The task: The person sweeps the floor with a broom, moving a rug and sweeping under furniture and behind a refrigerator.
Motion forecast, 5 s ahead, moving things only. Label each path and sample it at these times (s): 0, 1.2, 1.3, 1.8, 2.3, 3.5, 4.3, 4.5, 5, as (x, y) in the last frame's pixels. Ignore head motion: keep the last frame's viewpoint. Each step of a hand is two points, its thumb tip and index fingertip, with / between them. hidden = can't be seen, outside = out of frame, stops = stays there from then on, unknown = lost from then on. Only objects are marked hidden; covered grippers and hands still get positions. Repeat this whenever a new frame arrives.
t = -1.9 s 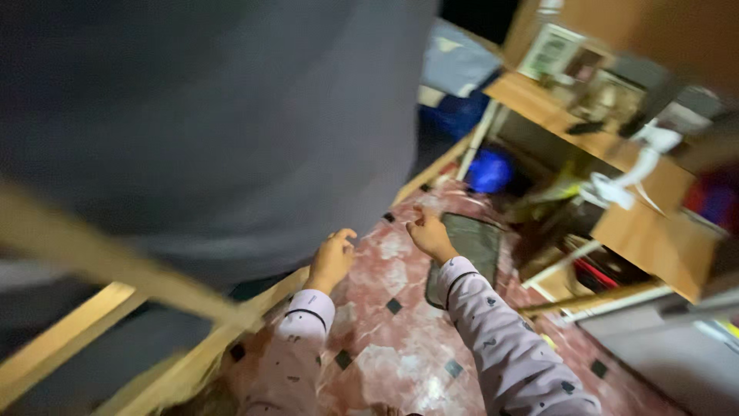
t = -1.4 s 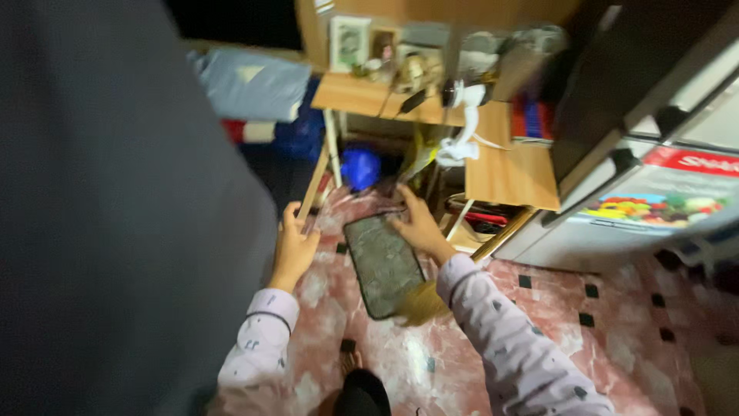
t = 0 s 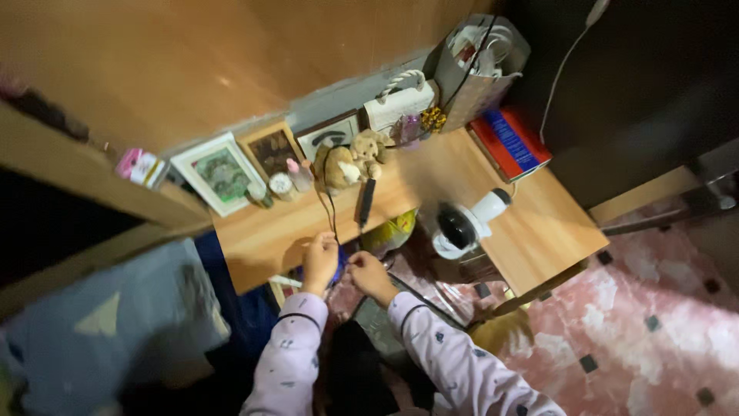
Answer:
black power adapter with cable: (366, 201) (339, 206) (339, 204) (337, 196) (285, 214) (273, 233) (304, 267) (297, 268) (280, 260)
left hand: (331, 240)/(333, 235) (325, 95)/(334, 99) (328, 72)/(336, 76) (338, 44)/(351, 41) (314, 100)/(316, 83) outside outside outside (53, 227)/(61, 218)
right hand: (350, 266)/(350, 265) (335, 235)/(346, 219) (331, 233)/(340, 220) (325, 216)/(339, 203) (295, 242)/(278, 228) (274, 253)/(266, 258) (211, 247)/(196, 204) (175, 220)/(174, 168) (209, 231)/(207, 217)

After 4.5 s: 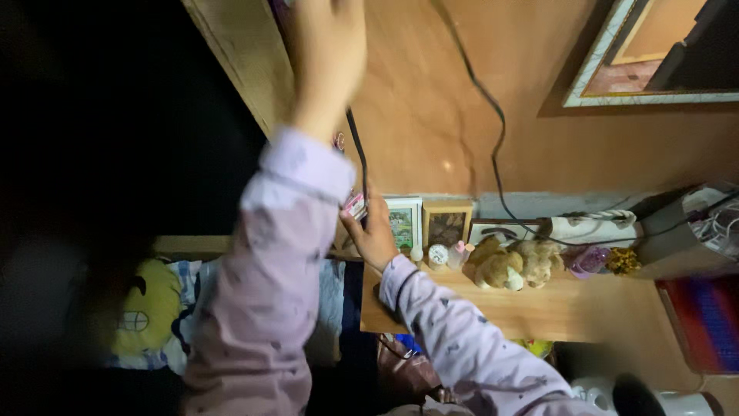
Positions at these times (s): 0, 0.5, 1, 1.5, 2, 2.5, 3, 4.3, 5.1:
black power adapter with cable: (387, 303) (368, 292) (389, 310) (386, 309) (377, 282) (347, 248) (378, 181) stops
yellow grass broom: (577, 409) (577, 409) (577, 409) (577, 409) (577, 409) (577, 409) (577, 409) (643, 399) outside
left hand: (360, 10)/(358, 15) (296, 193)/(297, 190) (347, 287)/(344, 287) (376, 301)/(368, 313) (380, 274)/(368, 284) (430, 262)/(429, 261) (451, 306)/(452, 305) (487, 411)/(482, 400) (436, 399)/(436, 394)
right hand: (347, 221)/(365, 185) (344, 240)/(346, 229) (406, 262)/(403, 243) (395, 316)/(405, 306) (398, 291)/(399, 291) (430, 293)/(428, 301) (493, 388)/(487, 394) (718, 351)/(703, 343) outside

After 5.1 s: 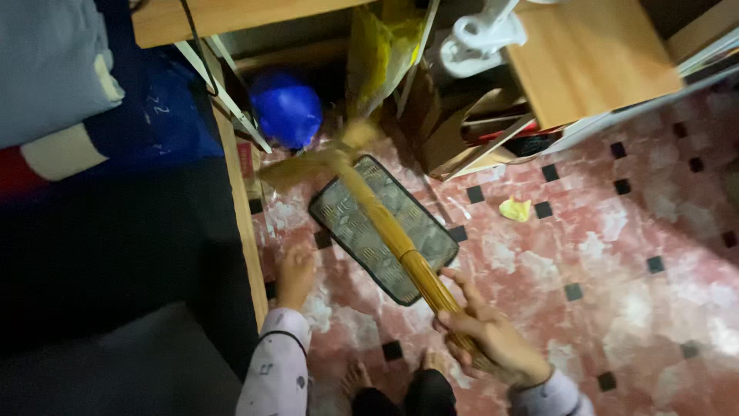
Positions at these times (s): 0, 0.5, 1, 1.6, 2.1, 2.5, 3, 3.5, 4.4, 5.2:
yellow grass broom: (387, 229) (355, 193) (370, 186) (321, 201) (292, 329) (414, 340) (343, 344) (336, 301) (300, 154) (400, 125)
gray-green mat with black edging: (383, 229) (383, 229) (400, 239) (364, 250) (224, 206) (231, 185) (208, 170) (250, 220) (240, 145) (279, 101)
left hand: (313, 255)/(313, 250) (319, 235)/(317, 230) (329, 205)/(324, 215) (311, 230)/(310, 229) (222, 188)/(232, 198) (172, 140)/(191, 137) (160, 137)/(178, 132) (220, 172)/(221, 175) (196, 135)/(201, 149) (238, 66)/(243, 76)
right hand: (448, 310)/(443, 276) (451, 224)/(447, 204) (474, 238)/(476, 206) (407, 247)/(422, 250) (454, 385)/(458, 373) (481, 414)/outside outside outside (344, 272)/(348, 266) (359, 243)/(363, 239)

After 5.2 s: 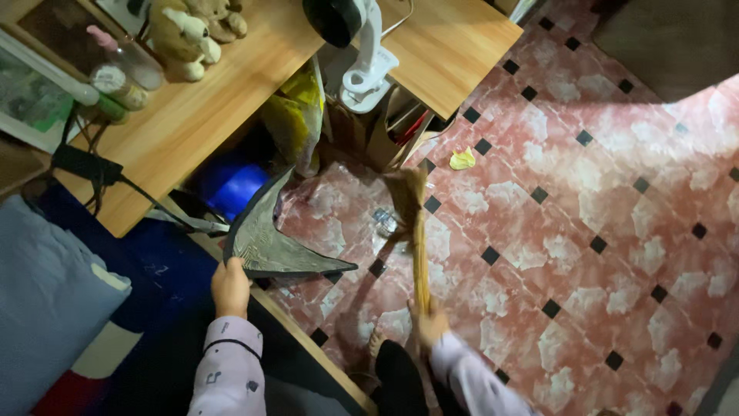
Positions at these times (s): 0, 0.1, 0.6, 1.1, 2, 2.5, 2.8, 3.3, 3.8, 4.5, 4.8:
yellow grass broom: (419, 248) (397, 260) (431, 216) (500, 213) (348, 234) (520, 241) (393, 370) (580, 285) (543, 385) (579, 273) (645, 290)
gray-green mat with black edging: (271, 240) (270, 234) (281, 232) (266, 182) (303, 213) stops
crumpled yellow scrap: (462, 159) (462, 159) (462, 159) (619, 175) (623, 182) stops
left hand: (239, 258)/(244, 259) (237, 251)/(244, 249) (258, 199)/(263, 197) (223, 229)/(230, 234) (339, 225)/(338, 213) (361, 255)/(358, 247) (422, 271)/(418, 262) (475, 271)/(473, 263) (598, 273)/(597, 268) (575, 247)/(569, 243) (590, 273)/(574, 267)
right hand: (419, 305)/(418, 298) (409, 333)/(410, 314) (444, 258)/(450, 264) (504, 262)/(506, 267) (391, 264)/(393, 270) (510, 301)/(509, 298) (458, 375)/(453, 373) (566, 336)/(570, 331) outside (563, 248)/(554, 247) (588, 329)/(587, 329)

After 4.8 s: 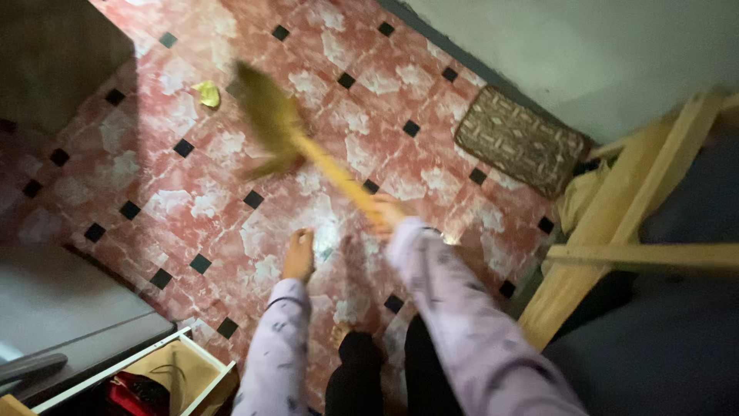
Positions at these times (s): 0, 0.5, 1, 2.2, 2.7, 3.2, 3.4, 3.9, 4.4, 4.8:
yellow grass broom: (314, 153) (577, 206) (393, 160) (476, 69) (503, 61) (499, 72) (517, 66) (591, 54) outside (475, 81)
brown patterned mat: (522, 141) (522, 141) (522, 141) (522, 141) (522, 141) (541, 127) (561, 114) (675, 23) (571, 3) (514, 13)
left hand: (313, 232)/(311, 235) (409, 179)/(398, 174) (398, 213)/(391, 211) (414, 171)/(407, 166) (443, 157)/(438, 152) (445, 150)/(439, 150) (471, 129)/(469, 129) (483, 67)/(473, 62) (382, 21)/(382, 26) (336, 22)/(343, 11)
right hand: (374, 206)/(374, 200) (552, 205)/(556, 210) (445, 203)/(432, 200) (535, 154)/(531, 138) (532, 124)/(534, 106) (529, 123)/(532, 104) (545, 121)/(549, 104) (617, 124)/(628, 105) (715, 118)/(711, 91) (605, 176)/(580, 168)

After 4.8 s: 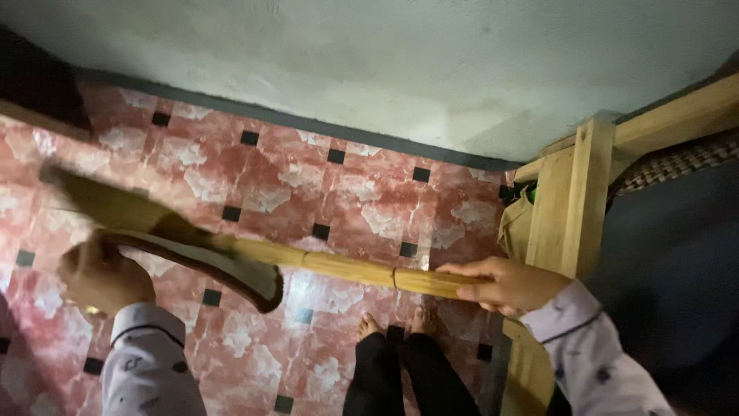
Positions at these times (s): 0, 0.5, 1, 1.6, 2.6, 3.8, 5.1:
yellow grass broom: (277, 254) (343, 242) (464, 216) (423, 222) (391, 259) (320, 296) (475, 164)
brown patterned mat: (202, 263) (194, 288) (214, 252) (311, 265) (226, 292) (213, 332) (493, 278)
left hand: (112, 255)/(114, 241) (101, 249)/(92, 243) (142, 228)/(132, 212) (256, 274)/(255, 272) (198, 324)/(191, 317) (173, 277)/(171, 278) (396, 221)/(392, 189)
right hand: (464, 295)/(444, 277) (654, 281)/(620, 264) (540, 264)/(539, 259) (411, 248)/(412, 250) (378, 283)/(384, 286) (360, 327)/(361, 322) (558, 233)/(543, 201)

